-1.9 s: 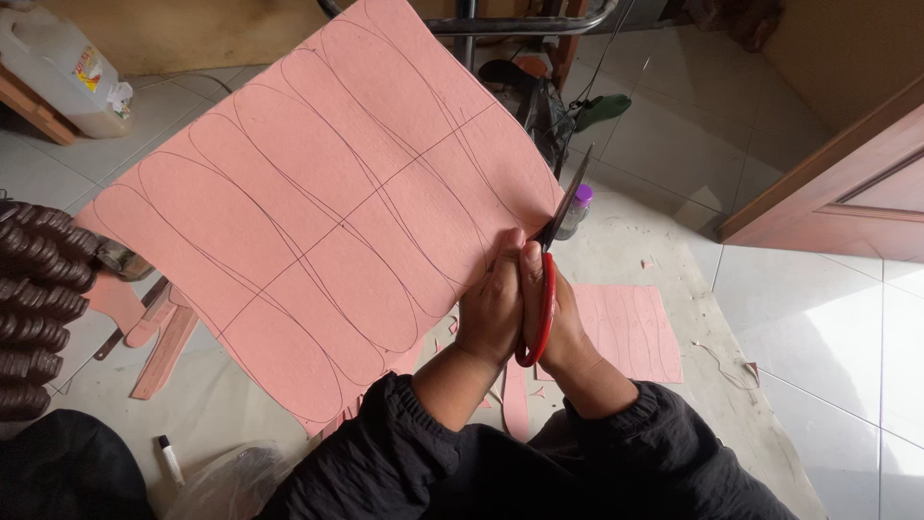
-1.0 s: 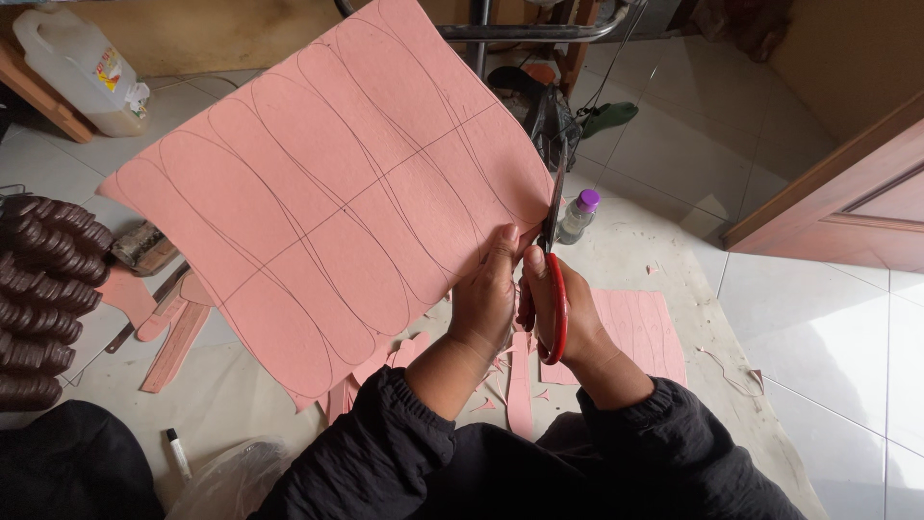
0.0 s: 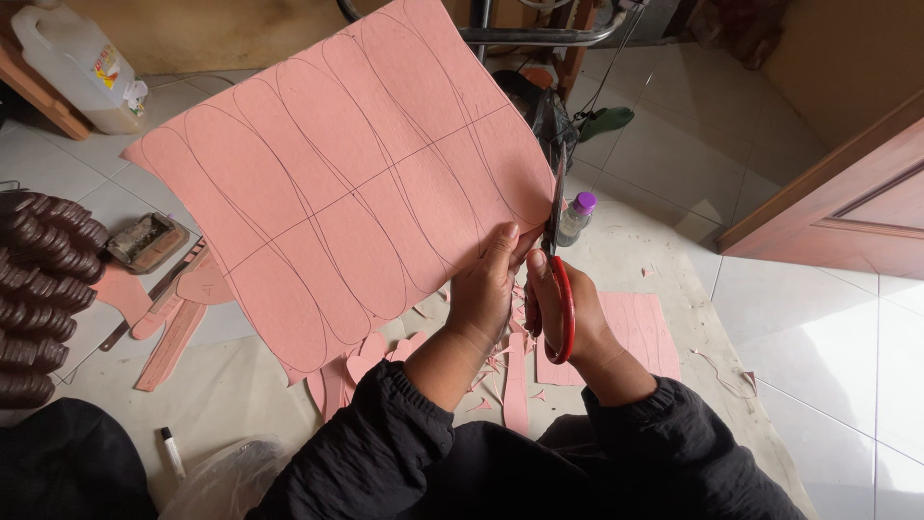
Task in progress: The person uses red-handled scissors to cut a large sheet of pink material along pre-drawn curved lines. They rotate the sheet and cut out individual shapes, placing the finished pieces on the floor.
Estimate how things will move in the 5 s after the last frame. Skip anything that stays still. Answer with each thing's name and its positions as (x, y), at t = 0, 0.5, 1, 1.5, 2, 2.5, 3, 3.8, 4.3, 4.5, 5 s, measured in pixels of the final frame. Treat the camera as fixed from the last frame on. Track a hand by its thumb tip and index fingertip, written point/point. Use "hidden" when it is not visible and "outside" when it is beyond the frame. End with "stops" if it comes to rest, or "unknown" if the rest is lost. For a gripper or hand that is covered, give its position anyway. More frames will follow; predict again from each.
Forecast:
large pink sheet with drawn outlines: (351, 189) (379, 168) (372, 174) (374, 169) (371, 169) (379, 171) (380, 178) (374, 170) (396, 140) (449, 147) (423, 138)
red-handled scissors: (553, 250) (564, 245) (563, 248) (568, 245) (567, 245) (569, 243) (564, 244) (555, 241) (588, 228) (624, 216) (607, 219)
left hand: (508, 226)/(532, 216) (518, 227)/(542, 223) (515, 226)/(538, 221) (513, 231)/(540, 234) (511, 229)/(541, 228) (513, 238)/(540, 243) (512, 240)/(533, 240) (498, 241)/(520, 238) (481, 248)/(496, 256) (466, 262)/(476, 274) (487, 267)/(498, 264)
right hand: (536, 250)/(531, 300) (556, 242)/(538, 287) (554, 242)/(544, 298) (561, 241)/(549, 295) (555, 241)/(554, 293) (559, 239)/(552, 290) (552, 240)/(551, 290) (542, 236)/(544, 289) (571, 224)/(548, 266) (589, 226)/(573, 233) (572, 225)/(564, 240)

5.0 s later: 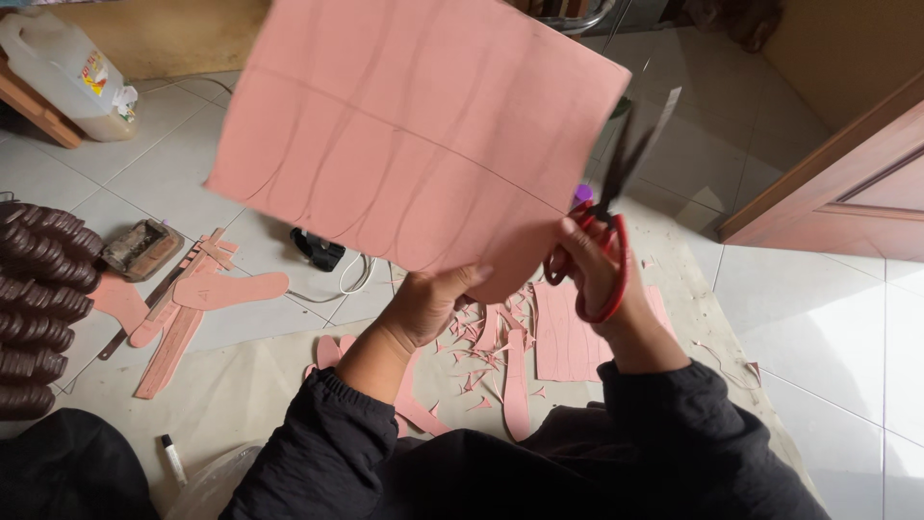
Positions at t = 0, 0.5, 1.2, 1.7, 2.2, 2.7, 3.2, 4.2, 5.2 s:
large pink sheet with drawn outlines: (413, 136) (371, 139) (366, 144) (361, 151) (362, 156) (362, 165) (365, 168) (387, 166) (396, 165)
red-handled scissors: (603, 212) (534, 252) (549, 242) (545, 243) (548, 242) (549, 243) (550, 242) (564, 237) (565, 236)
left hand: (483, 265)/(495, 261) (471, 249)/(490, 249) (488, 240)/(510, 242) (488, 239)/(508, 243) (490, 241)/(510, 242) (497, 243)/(514, 246) (500, 244)/(517, 245) (510, 250)/(526, 257) (510, 250)/(524, 256)
right hand: (568, 220)/(561, 235) (516, 258)/(512, 292) (536, 244)/(527, 281) (534, 245)/(526, 282) (533, 245)/(530, 284) (537, 241)/(539, 292) (537, 240)/(540, 292) (552, 234)/(554, 284) (554, 234)/(557, 292)

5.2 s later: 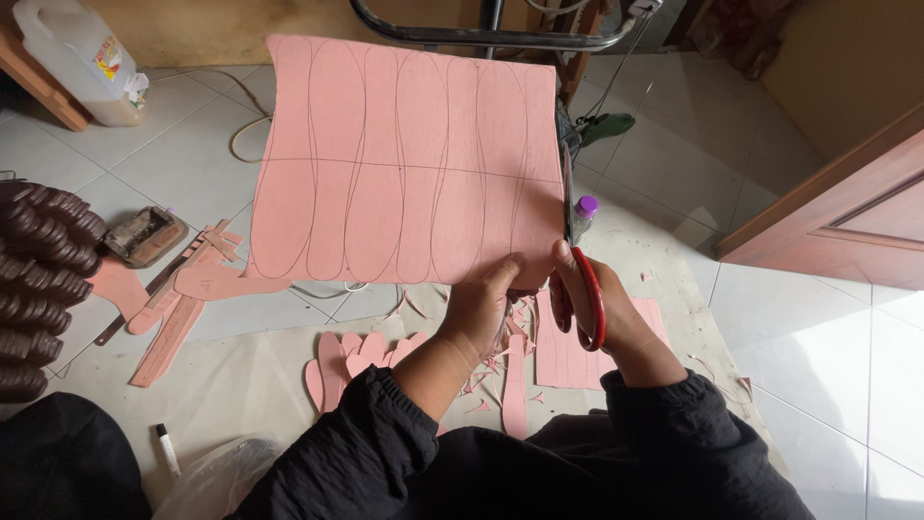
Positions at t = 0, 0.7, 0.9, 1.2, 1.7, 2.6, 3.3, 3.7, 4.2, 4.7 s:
large pink sheet with drawn outlines: (410, 166) (410, 168) (400, 167) (412, 171) (410, 181) (413, 179) (423, 190) (420, 192) (426, 196) (433, 200)
left hand: (517, 255)/(529, 262) (511, 261)/(526, 264) (508, 259)/(526, 263) (515, 266)/(526, 278) (519, 268)/(533, 268) (522, 265)/(534, 266) (529, 275)/(541, 276) (530, 273)/(542, 277) (533, 287)/(545, 296) (533, 278)/(545, 282)
right hand: (562, 241)/(560, 298) (561, 249)/(559, 293) (555, 253)/(552, 294) (563, 247)/(560, 295) (562, 242)/(562, 300) (563, 236)/(567, 296) (564, 234)/(572, 295) (560, 234)/(572, 296) (571, 232)/(568, 297) (561, 237)/(555, 281)

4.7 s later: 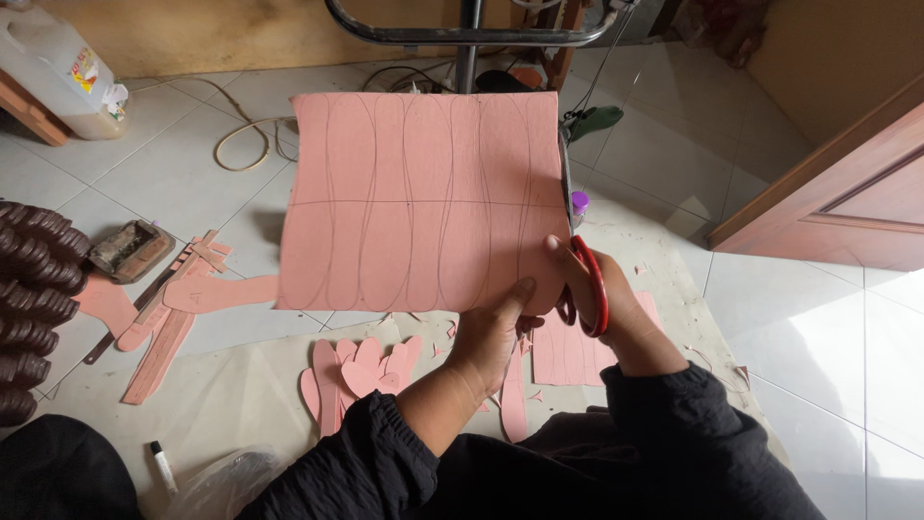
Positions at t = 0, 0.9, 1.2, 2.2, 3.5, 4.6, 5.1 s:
large pink sheet with drawn outlines: (422, 202) (415, 320) (406, 338) (412, 306) (457, 198) (353, 197) (392, 206)
red-handled scissors: (573, 233) (565, 305) (568, 318) (566, 304) (642, 217) (538, 263) (549, 254)
left hand: (526, 277)/(538, 280) (477, 190)/(422, 211) (475, 204)/(414, 224) (455, 189)/(401, 211) (485, 349)/(449, 353) (436, 277)/(462, 290) (452, 298)/(479, 303)
right hand: (552, 235)/(548, 279) (546, 329)/(537, 332) (550, 337)/(555, 354) (561, 328)/(567, 354) (594, 228)/(596, 235) (535, 265)/(518, 310) (530, 280)/(523, 291)

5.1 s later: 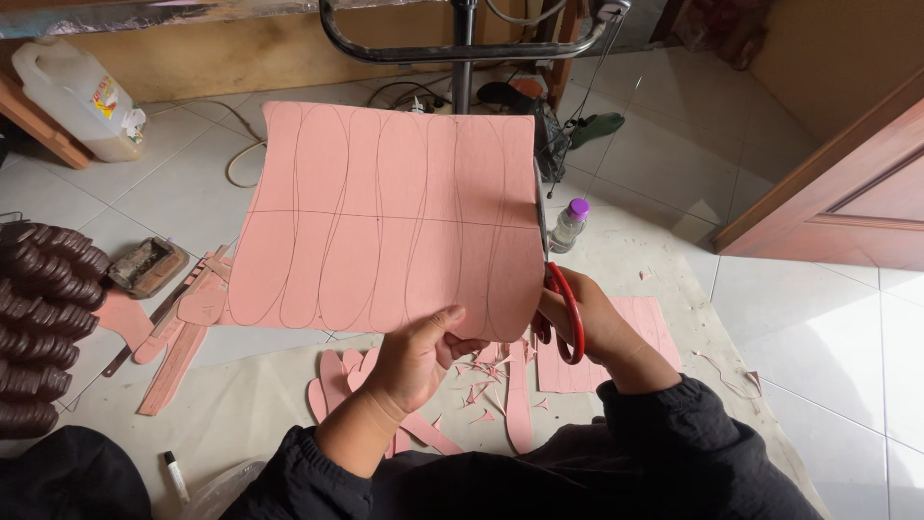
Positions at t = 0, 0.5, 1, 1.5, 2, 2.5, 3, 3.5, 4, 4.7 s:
large pink sheet with drawn outlines: (393, 218) (392, 238) (389, 243) (392, 248) (392, 250) (396, 251) (400, 252) (399, 254) (406, 255) (406, 259)
left hand: (453, 307)/(480, 311) (477, 326)/(499, 340) (476, 325)/(507, 332) (482, 326)/(512, 337) (482, 329)/(510, 338) (482, 329)/(506, 346) (491, 332)/(524, 339) (491, 332)/(521, 343) (496, 339)/(524, 345) (493, 339)/(525, 349)
right hand: (530, 288)/(524, 298) (540, 273)/(537, 284) (539, 276)/(534, 296) (536, 271)/(532, 301) (536, 266)/(531, 298) (536, 273)/(540, 314) (547, 276)/(543, 300) (540, 275)/(533, 302) (541, 279)/(535, 285) (531, 288)/(527, 285)

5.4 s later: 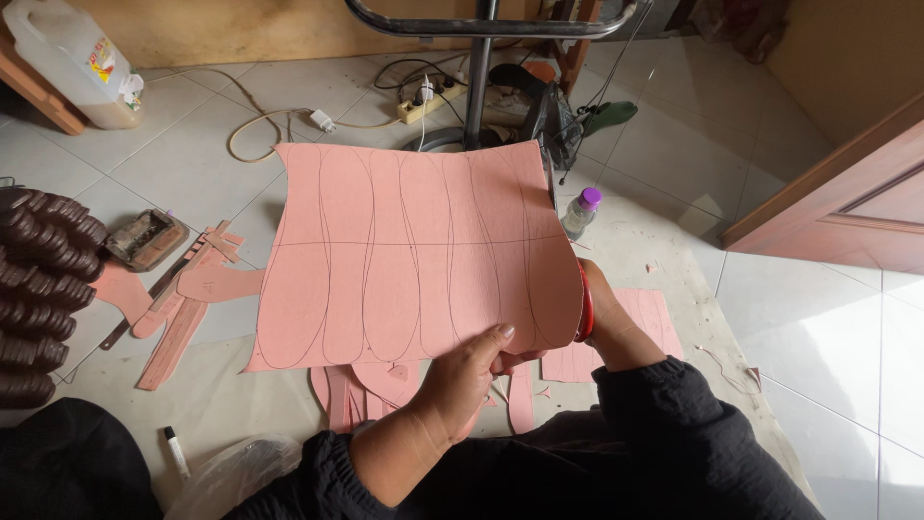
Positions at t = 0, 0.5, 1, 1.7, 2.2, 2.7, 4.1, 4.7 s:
large pink sheet with drawn outlines: (417, 244) (413, 245) (399, 194) (452, 200) (480, 189) (474, 144) (358, 167) (293, 174)
red-handled scissors: (570, 246) (565, 246) (577, 235) (638, 210) (609, 215) (606, 208) (528, 264) (528, 263)
left hand: (506, 325)/(540, 334) (501, 324)/(528, 335) (437, 302)/(441, 309) (438, 283)/(439, 279) (400, 240)/(409, 237) (443, 242)/(442, 223) (482, 246)/(510, 256) (501, 274)/(517, 282)
right hand: (537, 276)/(536, 273) (546, 257)/(529, 271) (554, 248)/(539, 259) (613, 208)/(585, 217) (574, 238)/(569, 237) (564, 223)/(551, 215) (511, 272)/(485, 282) (514, 263)/(482, 296)

